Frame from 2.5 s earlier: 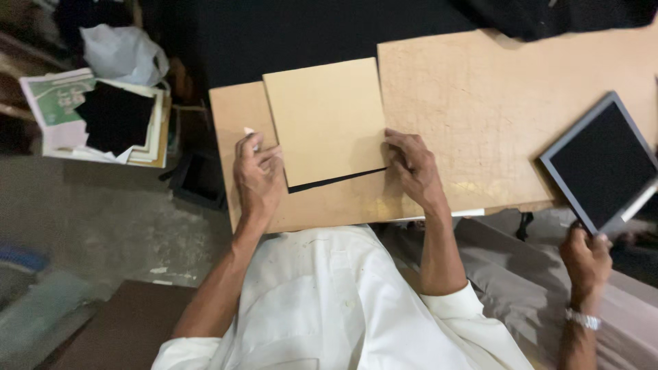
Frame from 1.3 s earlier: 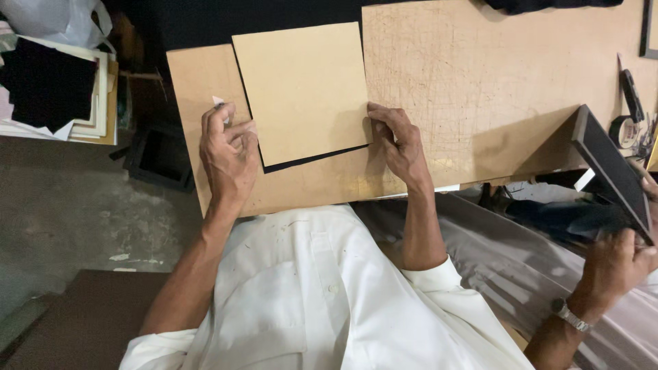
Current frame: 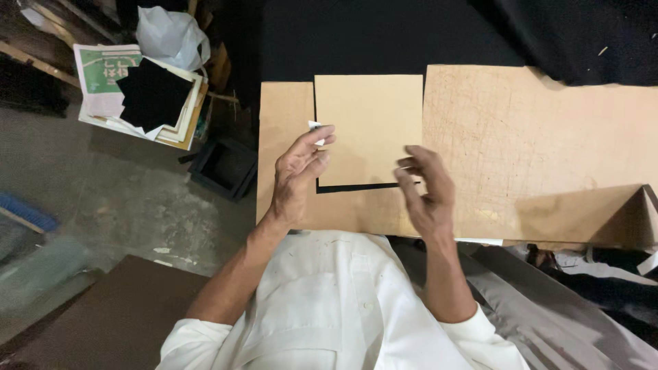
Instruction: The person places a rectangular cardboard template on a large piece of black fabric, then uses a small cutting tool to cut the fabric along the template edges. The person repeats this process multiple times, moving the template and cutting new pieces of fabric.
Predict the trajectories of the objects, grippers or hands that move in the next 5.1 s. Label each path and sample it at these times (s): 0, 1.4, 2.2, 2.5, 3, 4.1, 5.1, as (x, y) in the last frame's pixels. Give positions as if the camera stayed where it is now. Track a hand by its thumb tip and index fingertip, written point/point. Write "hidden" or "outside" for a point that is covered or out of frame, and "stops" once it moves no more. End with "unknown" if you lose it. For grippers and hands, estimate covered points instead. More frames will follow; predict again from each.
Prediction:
small metal cutting blade: (316, 128) (400, 89) (430, 90) (488, 107) (483, 125) (424, 148) (426, 147)
left hand: (326, 158)/(329, 129) (384, 154)/(377, 132) (367, 157)/(371, 137) (373, 161)/(370, 139) (363, 154)/(362, 137) (321, 157)/(311, 127) (320, 151)/(313, 131)
right hand: (401, 172)/(409, 151) (400, 98)/(399, 94) (430, 101)/(433, 94) (483, 114)/(488, 109) (478, 133)/(485, 130) (427, 152)/(427, 151) (427, 152)/(429, 152)

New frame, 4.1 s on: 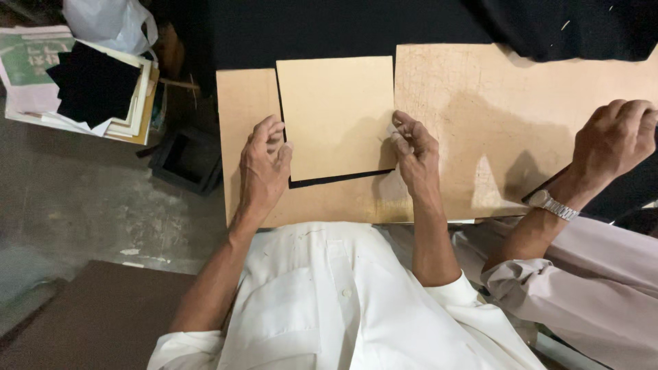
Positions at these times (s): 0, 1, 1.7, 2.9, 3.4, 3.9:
left hand: (288, 146)/(274, 115) (286, 140)/(276, 119) stops

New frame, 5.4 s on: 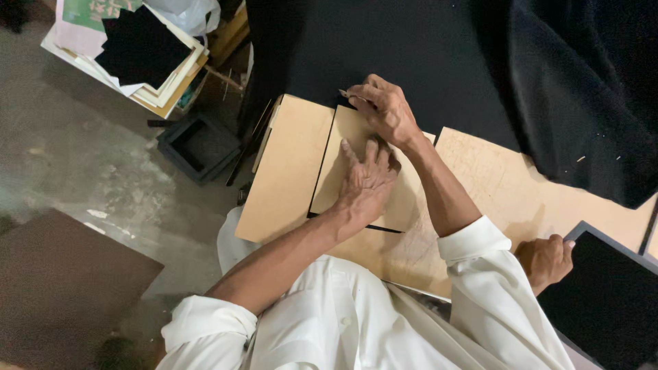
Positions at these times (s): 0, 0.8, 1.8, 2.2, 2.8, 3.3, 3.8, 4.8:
small metal cutting blade: (344, 94) (339, 99) (334, 102) (356, 110) (417, 134) (478, 120) hidden hidden
left hand: (380, 200)/(390, 155) (380, 193)/(390, 156) (379, 204)/(386, 151) (376, 207)/(384, 151) (373, 213)/(384, 154) (369, 203)/(381, 157) (358, 168)/(382, 149) (347, 170)/(373, 141)
right hand: (354, 99)/(350, 90) (348, 103)/(344, 93) (352, 104)/(353, 106) (374, 116)/(377, 115) (438, 139)/(443, 143) (479, 139)/(481, 139) (304, 152)/(310, 138) (326, 122)/(328, 125)

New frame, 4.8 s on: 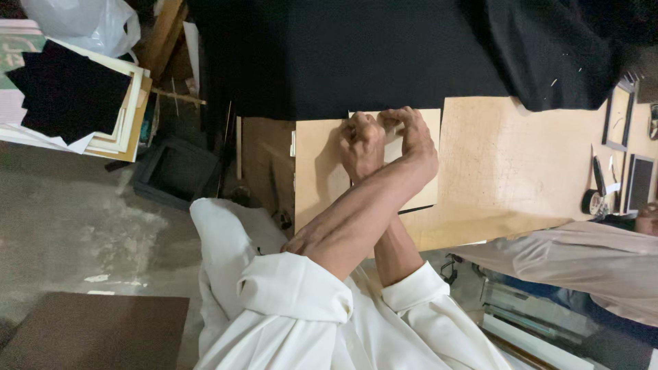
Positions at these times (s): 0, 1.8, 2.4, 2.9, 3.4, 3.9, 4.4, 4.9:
tan square cardboard template: (396, 159) (407, 147) (488, 163) (491, 163) (472, 163) stops
small square black fabric piece: hidden (459, 177) (459, 177) (459, 177) (454, 173) (474, 179) (500, 220) (643, 211)
left hand: (380, 164)/(394, 129) (406, 178)/(391, 144) (378, 171)/(374, 166) (372, 176)/(354, 172) (370, 192)/(359, 190) (403, 211)/(400, 183) (419, 246)/(423, 216) (460, 239)/(486, 192)
right hand: (347, 126)/(351, 129) (437, 181)/(445, 167) (501, 200)/(507, 194) (501, 198)/(509, 193) (484, 194)/(489, 190) (442, 179)/(453, 160) (452, 105)/(453, 81) (514, 209)/(483, 148)

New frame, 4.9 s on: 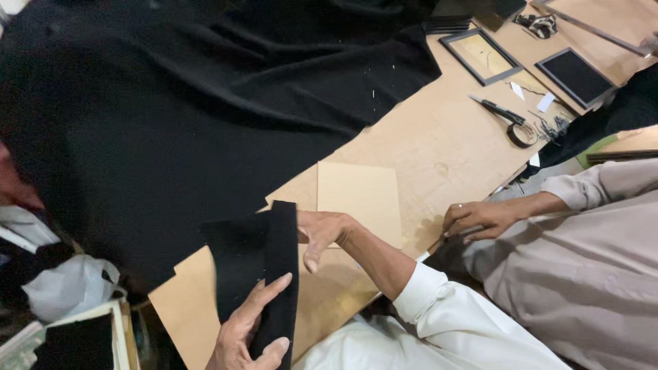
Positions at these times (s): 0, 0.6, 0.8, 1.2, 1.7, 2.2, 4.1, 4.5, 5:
large black fabric sheet: (195, 113) (195, 113) (195, 113) (195, 113) (195, 113) (195, 113) (260, 170) (235, 163) (217, 152)
left hand: (281, 339)/(284, 276) (293, 223)/(276, 203) (294, 222)/(281, 206) (288, 232)/(274, 216) (260, 258)/(253, 244) (117, 314)/(119, 316) (111, 297)/(88, 308) (68, 246)/(70, 251) (26, 274)/(22, 270)
right hand: (311, 275)/(255, 242) outside outside (324, 142)/(325, 123) (338, 170)/(340, 158) (378, 137)/(384, 136) unknown

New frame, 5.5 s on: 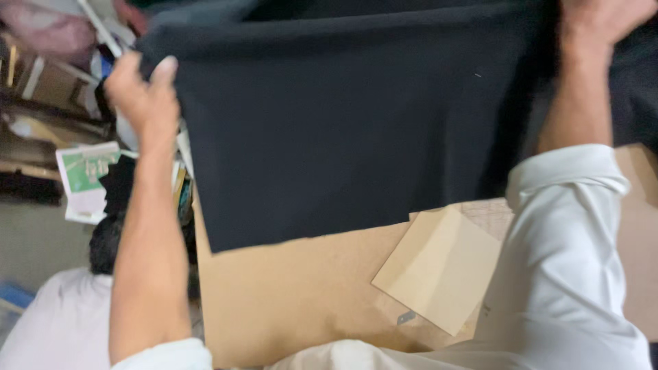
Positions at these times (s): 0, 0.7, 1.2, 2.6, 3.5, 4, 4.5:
large black fabric sheet: (360, 123) (365, 146) (351, 169) (407, 99) (389, 130) (344, 170) (344, 170)
left hand: (174, 66)/(154, 68) (224, 189)/(197, 169) (223, 238)/(196, 228) (346, 34)/outside (360, 43)/(338, 5) (287, 274)/(281, 238) (379, 338)/(379, 291)

